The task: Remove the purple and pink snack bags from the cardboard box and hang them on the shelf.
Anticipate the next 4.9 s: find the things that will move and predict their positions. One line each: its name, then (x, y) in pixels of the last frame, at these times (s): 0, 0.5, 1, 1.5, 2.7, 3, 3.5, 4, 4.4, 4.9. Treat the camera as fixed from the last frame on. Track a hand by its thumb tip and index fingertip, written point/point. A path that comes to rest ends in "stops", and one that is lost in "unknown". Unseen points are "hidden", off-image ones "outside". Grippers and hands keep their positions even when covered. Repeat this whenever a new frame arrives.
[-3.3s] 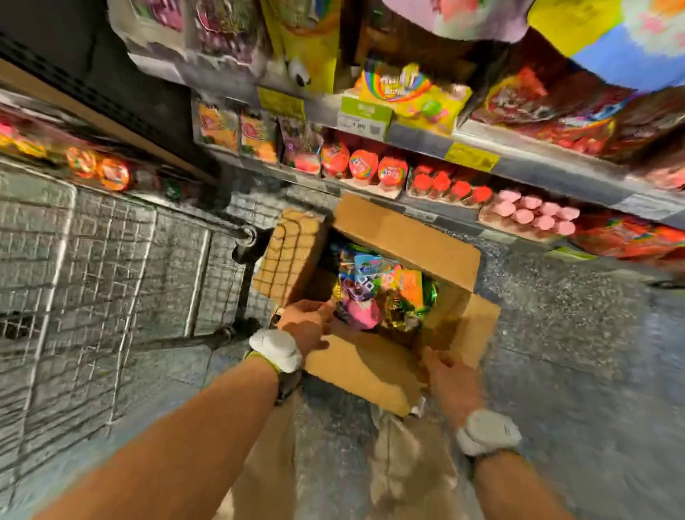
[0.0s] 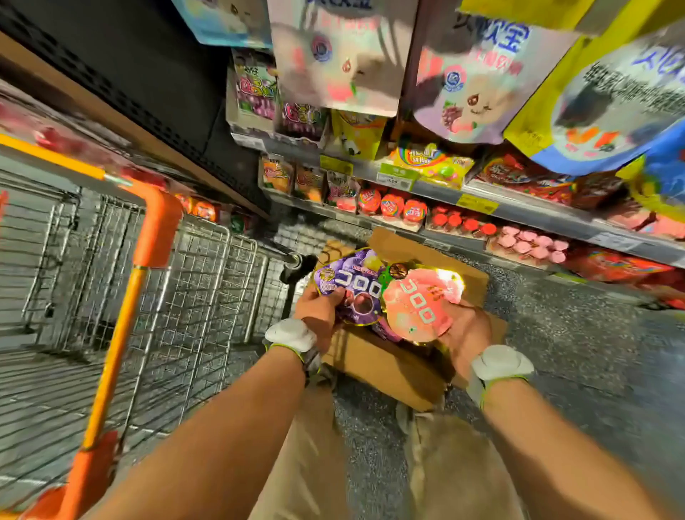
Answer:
pink peach gummy bag: (417, 306) (405, 322) (418, 271) hidden hidden hidden hidden hidden hidden hidden
purple grape gummy bag: (351, 287) (324, 286) (226, 161) hidden hidden hidden hidden hidden hidden hidden
left hand: (347, 291)/(345, 289) (320, 271)/(322, 290) (221, 164)/(255, 164) unknown
right hand: (437, 305)/(433, 302) (446, 285)/(433, 301) (489, 165)/(454, 194) unknown

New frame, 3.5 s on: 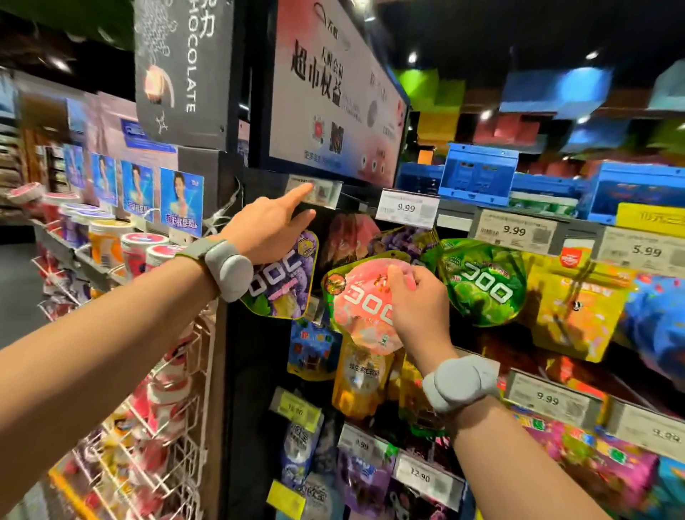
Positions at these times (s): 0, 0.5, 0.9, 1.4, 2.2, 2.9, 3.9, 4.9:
pink peach gummy bag: (367, 303) (356, 285) (336, 275) (307, 249) (305, 248) (323, 244) (364, 244) (364, 244)
purple grape gummy bag: (280, 279) (290, 263) (274, 241) (265, 220) (265, 224) (266, 226) (304, 270) (404, 322)
grayish 9.99 price tag: (316, 192) (318, 191) (328, 184) (329, 182) (328, 184) (324, 183) (323, 188) (317, 187)
left hand: (312, 209)/(310, 178) (326, 209)/(324, 166) (317, 186)/(323, 182) (321, 181)/(317, 187) (322, 183)/(321, 187) (316, 183)/(319, 187) (327, 194)/(318, 170) (372, 224)/(367, 228)
right hand: (396, 265)/(396, 291) (381, 248)/(380, 273) (361, 240)/(362, 264) (324, 212)/(320, 227) (319, 211)/(316, 219) (337, 208)/(339, 224) (338, 273)/(346, 270) (421, 275)/(416, 288)

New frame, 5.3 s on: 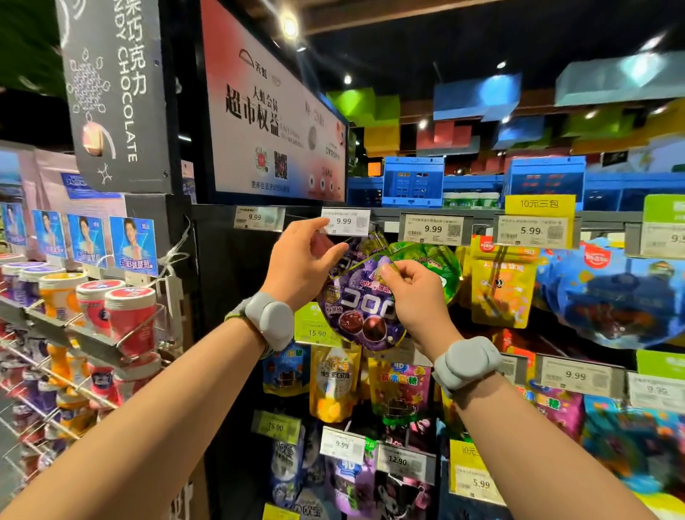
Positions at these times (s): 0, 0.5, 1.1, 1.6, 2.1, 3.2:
purple grape gummy bag: (362, 303) (364, 286) (332, 272) (340, 274) (349, 269) (380, 284)
left hand: (344, 244)/(327, 222) (350, 236)/(342, 204) (349, 210)/(343, 218) (349, 215)/(343, 218) (351, 224)/(345, 213) (461, 464)/(466, 469)
right hand: (383, 265)/(380, 281) (382, 250)/(381, 266) (353, 239)/(350, 247) (361, 240)/(360, 252) (367, 254)/(377, 265) (497, 515)/outside

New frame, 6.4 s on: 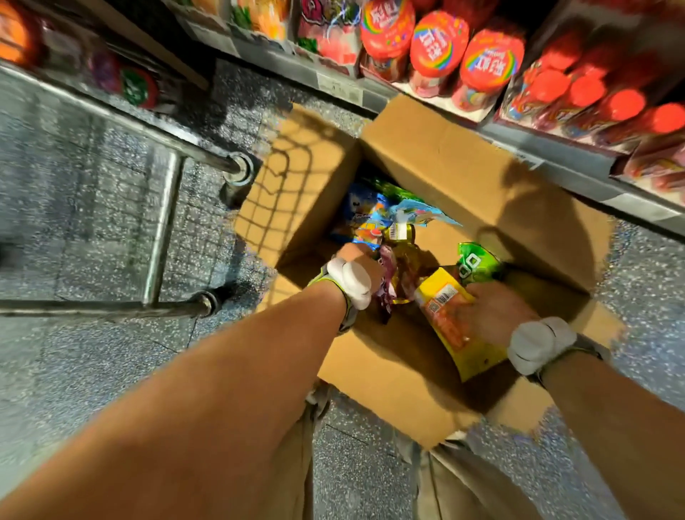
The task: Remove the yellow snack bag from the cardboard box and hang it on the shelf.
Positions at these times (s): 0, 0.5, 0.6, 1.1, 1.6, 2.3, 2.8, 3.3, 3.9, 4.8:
purple grape gummy bag with pink back: (389, 279) (375, 341) (378, 381) hidden hidden hidden hidden hidden hidden hidden
yellow snack bag: (458, 322) (471, 322) (493, 349) hidden hidden hidden hidden hidden hidden hidden
left hand: (378, 271)/(367, 264) (329, 296)/(359, 287) (334, 328)/(356, 314) unknown
right hand: (442, 301)/(451, 316) (467, 286)/(468, 301) (465, 340)/(479, 313) unknown

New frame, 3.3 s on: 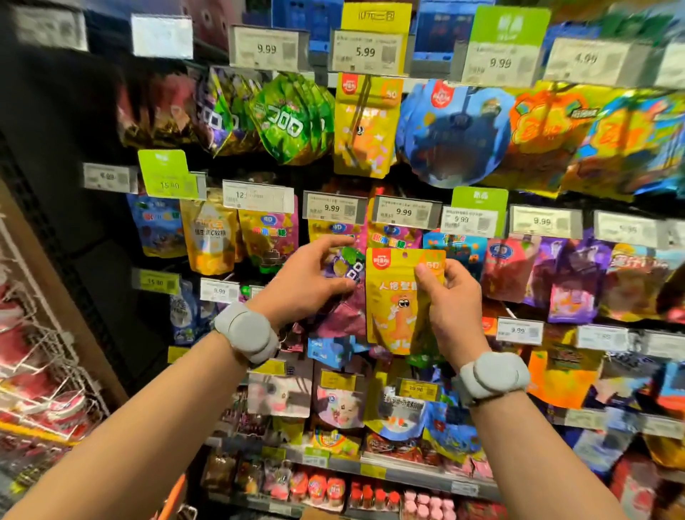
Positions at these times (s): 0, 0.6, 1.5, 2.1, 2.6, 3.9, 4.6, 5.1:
purple grape gummy bag with pink back: (342, 295) (335, 235) (302, 131) (298, 115) (302, 115) (305, 135) (291, 168) (264, 161)
yellow snack bag: (402, 299) (417, 242) (396, 160) (375, 145) (367, 129) stops
left hand: (356, 283)/(357, 245) (343, 188)/(343, 179) (369, 55)/(360, 10) (366, 35)/(364, 20) (366, 35)/(367, 29) (360, 51)/(353, 22) (279, 118)/(255, 141) (258, 132)/(258, 136)
right hand: (418, 266)/(417, 269) (437, 203)/(437, 206) (417, 112)/(418, 123) (393, 94)/(393, 117) (392, 99)/(388, 97) (364, 104)/(368, 104) (317, 155)/(306, 170) (264, 181)/(275, 159)

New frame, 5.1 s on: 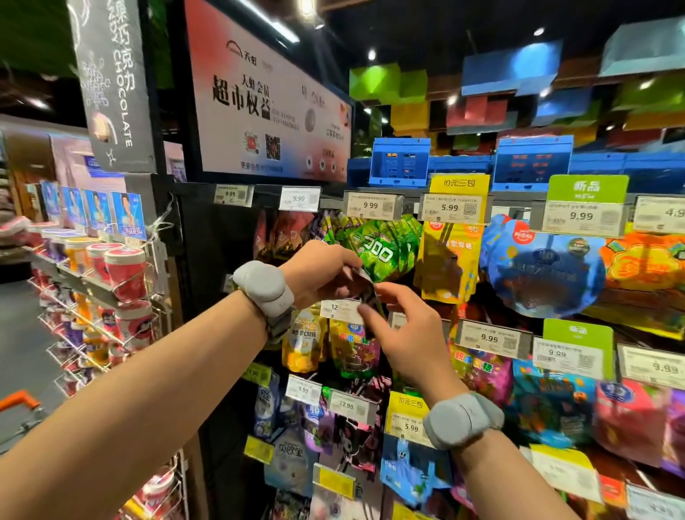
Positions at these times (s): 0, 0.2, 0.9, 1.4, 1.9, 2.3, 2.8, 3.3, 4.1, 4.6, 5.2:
purple grape gummy bag with pink back: (362, 289) (367, 306) (312, 287) (307, 266) (295, 260) (286, 251) (287, 239) (287, 239) (310, 240) (322, 245) (322, 245)
left hand: (359, 266)/(359, 268) (353, 259)/(351, 285) (296, 254)/(290, 271) (287, 217)/(281, 185) (282, 212)/(286, 189) (279, 193)/(287, 186) (279, 191)/(287, 184) (279, 191)/(287, 185) (279, 191)/(287, 182) (299, 223)/(288, 196) (335, 380)/(343, 384)
right hand: (361, 308)/(371, 289) (388, 296)/(384, 314) (325, 264)/(332, 285) (325, 236)/(327, 261) (316, 238)/(324, 256) (309, 224)/(317, 244) (309, 220)/(311, 232) (309, 220)/(310, 235) (323, 226)/(334, 236) (335, 243)/(342, 253) (393, 389)/(390, 393)

